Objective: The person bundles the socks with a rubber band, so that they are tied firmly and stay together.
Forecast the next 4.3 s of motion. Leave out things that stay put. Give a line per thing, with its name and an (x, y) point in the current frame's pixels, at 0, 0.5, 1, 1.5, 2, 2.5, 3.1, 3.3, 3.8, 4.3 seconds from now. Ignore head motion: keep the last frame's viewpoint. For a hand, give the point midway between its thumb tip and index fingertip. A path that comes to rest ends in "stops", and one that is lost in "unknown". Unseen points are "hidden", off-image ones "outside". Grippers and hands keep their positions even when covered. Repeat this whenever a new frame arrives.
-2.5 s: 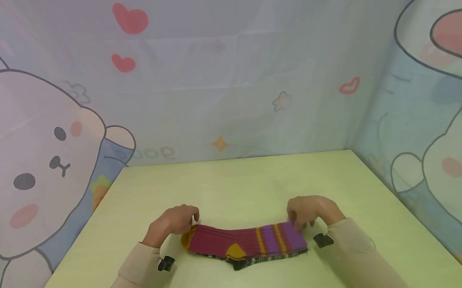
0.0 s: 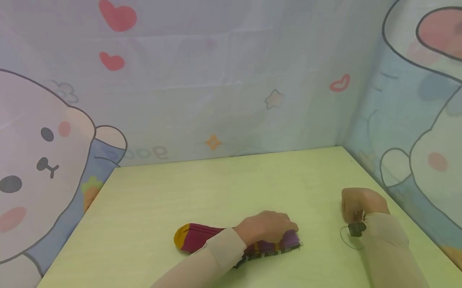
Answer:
thin rubber band: (351, 237) (351, 237) (352, 236) (350, 234) (332, 222) (326, 221) (324, 217) (323, 209) (320, 199) (313, 198)
left hand: (282, 229) (282, 231) (282, 231) (282, 231) (283, 232) (279, 231) (274, 222) stops

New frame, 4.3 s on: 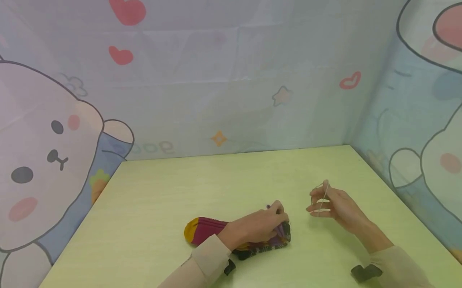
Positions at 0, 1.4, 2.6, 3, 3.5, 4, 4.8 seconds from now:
thin rubber band: (320, 197) (282, 215) (279, 218) (278, 221) (281, 223) (282, 221) (279, 217)
left hand: (278, 222) (272, 218) (273, 223) (274, 222) (270, 220) (277, 215) (277, 208)
right hand: (310, 189) (274, 207) (271, 211) (270, 217) (274, 218) (276, 210) (272, 200)

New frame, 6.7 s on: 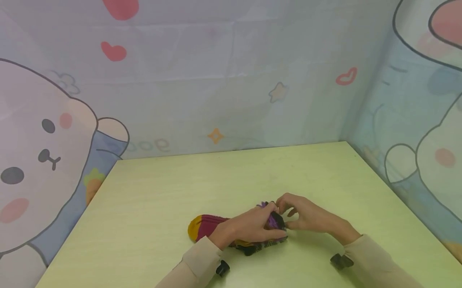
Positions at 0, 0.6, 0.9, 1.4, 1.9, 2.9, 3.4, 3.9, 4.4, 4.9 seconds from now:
thin rubber band: hidden hidden hidden hidden hidden (289, 209) (292, 205) (294, 196) (290, 201) (284, 210)
left hand: (277, 221) (277, 217) (275, 216) (272, 217) (278, 218) (272, 213) (272, 215) (272, 216) (272, 216) (271, 205)
right hand: (277, 214) (274, 216) (273, 216) (272, 213) (274, 217) (297, 208) (298, 199) (288, 185) (276, 192) (271, 202)

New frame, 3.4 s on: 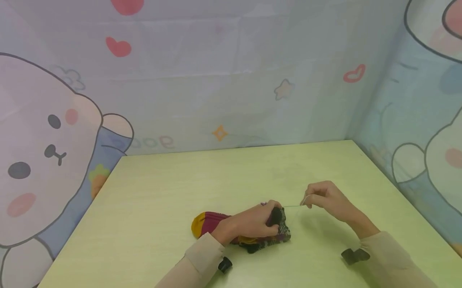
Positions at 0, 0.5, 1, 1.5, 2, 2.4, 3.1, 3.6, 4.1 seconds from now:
thin rubber band: (297, 204) (299, 196) (295, 200) (288, 209) (286, 208) (287, 206) (286, 207) (287, 211) (288, 212)
left hand: (276, 214) (276, 214) (275, 214) (275, 204) (274, 198) (270, 203) (279, 212) (278, 216) (269, 226)
right hand: (302, 199) (292, 184) (281, 191) (275, 200) (274, 203) (276, 201) (276, 200) (278, 207) (281, 208)

